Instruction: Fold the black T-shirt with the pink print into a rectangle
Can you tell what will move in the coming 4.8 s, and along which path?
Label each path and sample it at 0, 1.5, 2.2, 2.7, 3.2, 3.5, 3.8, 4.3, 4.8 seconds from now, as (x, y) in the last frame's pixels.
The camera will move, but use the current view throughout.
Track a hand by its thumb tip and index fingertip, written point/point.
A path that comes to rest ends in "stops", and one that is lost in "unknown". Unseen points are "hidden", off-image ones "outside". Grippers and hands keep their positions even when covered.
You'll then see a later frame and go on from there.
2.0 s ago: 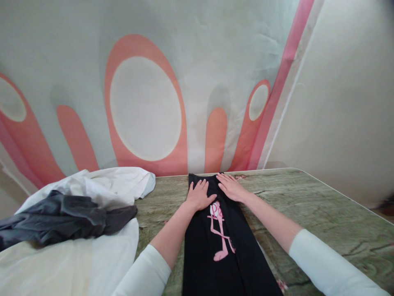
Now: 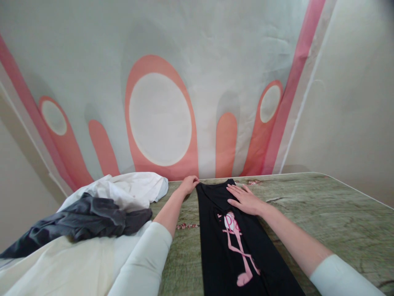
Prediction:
black T-shirt with pink print: (236, 242) (236, 239) (237, 240) (232, 237) (221, 225) (223, 225) stops
left hand: (199, 182)/(200, 183) (226, 205)/(223, 191) (205, 191)/(204, 185) (192, 188)/(191, 183) (209, 198)/(210, 196) (218, 212)/(219, 215) (230, 231)/(229, 224) (241, 252)/(237, 230) (253, 267)/(250, 246)

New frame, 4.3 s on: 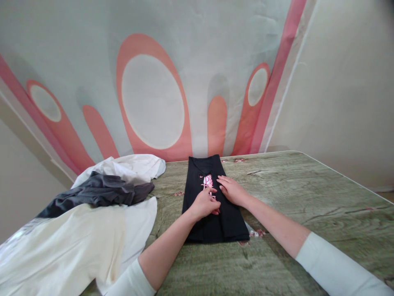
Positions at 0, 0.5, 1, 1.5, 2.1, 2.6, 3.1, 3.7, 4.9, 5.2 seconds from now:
left hand: (220, 205)/(219, 193) (227, 212)/(227, 201) (212, 203)/(214, 196) (206, 220)/(205, 202) (199, 246)/(195, 233) (197, 245)/(200, 246) (239, 234)/(236, 224) (239, 228)/(238, 228) (226, 213)/(227, 212) (226, 214)/(227, 213)
right hand: (221, 187)/(216, 180) (223, 183)/(219, 180) (223, 185)/(218, 181) (216, 199)/(212, 184) (221, 222)/(216, 218) (238, 197)/(234, 196) (262, 220)/(256, 218) (260, 224)/(253, 222) (263, 229)/(258, 230) (261, 230)/(256, 230)

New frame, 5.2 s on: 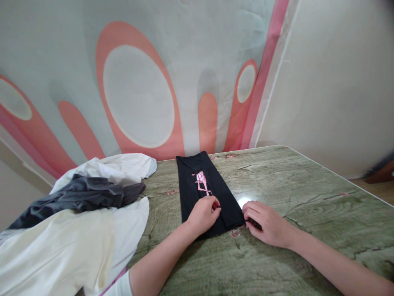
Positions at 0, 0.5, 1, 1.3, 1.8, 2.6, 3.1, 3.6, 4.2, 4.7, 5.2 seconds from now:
left hand: (219, 210)/(220, 209) (221, 212)/(223, 211) (212, 194)/(214, 194) (193, 166)/(193, 164) (190, 164)/(186, 163) (187, 156)/(186, 154) (189, 158)/(187, 154) (220, 170)/(218, 166) (224, 177)/(216, 166) (221, 178)/(220, 172) (223, 178)/(219, 169)
right hand: (252, 222)/(248, 222) (244, 229)/(234, 220) (240, 231)/(235, 223) (231, 230)/(231, 224) (237, 227)/(232, 224) (232, 221)/(228, 221) (228, 225)/(224, 223) (243, 197)/(236, 195) (239, 208)/(233, 204) (239, 212)/(233, 207) (250, 208)/(242, 208)

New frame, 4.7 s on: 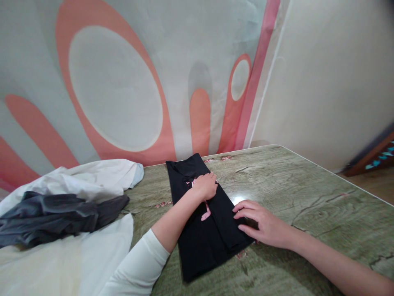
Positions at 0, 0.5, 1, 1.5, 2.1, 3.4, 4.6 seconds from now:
black T-shirt with pink print: (203, 199) (203, 198) (202, 198) (203, 199) (201, 199) (203, 214) (206, 214)
right hand: (243, 227)/(236, 221) (256, 222)/(247, 222) (260, 235)/(252, 232) (256, 233)/(258, 239) (262, 235)/(259, 240) (241, 277)/(233, 269) (204, 162)/(202, 161)

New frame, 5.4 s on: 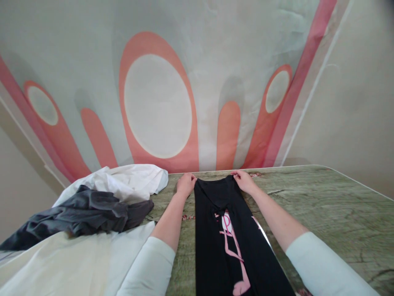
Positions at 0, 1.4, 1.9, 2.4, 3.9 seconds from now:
right hand: (236, 176)/(230, 174) (233, 175)/(233, 177) (234, 175)/(232, 172) (206, 199)/(201, 190) unknown

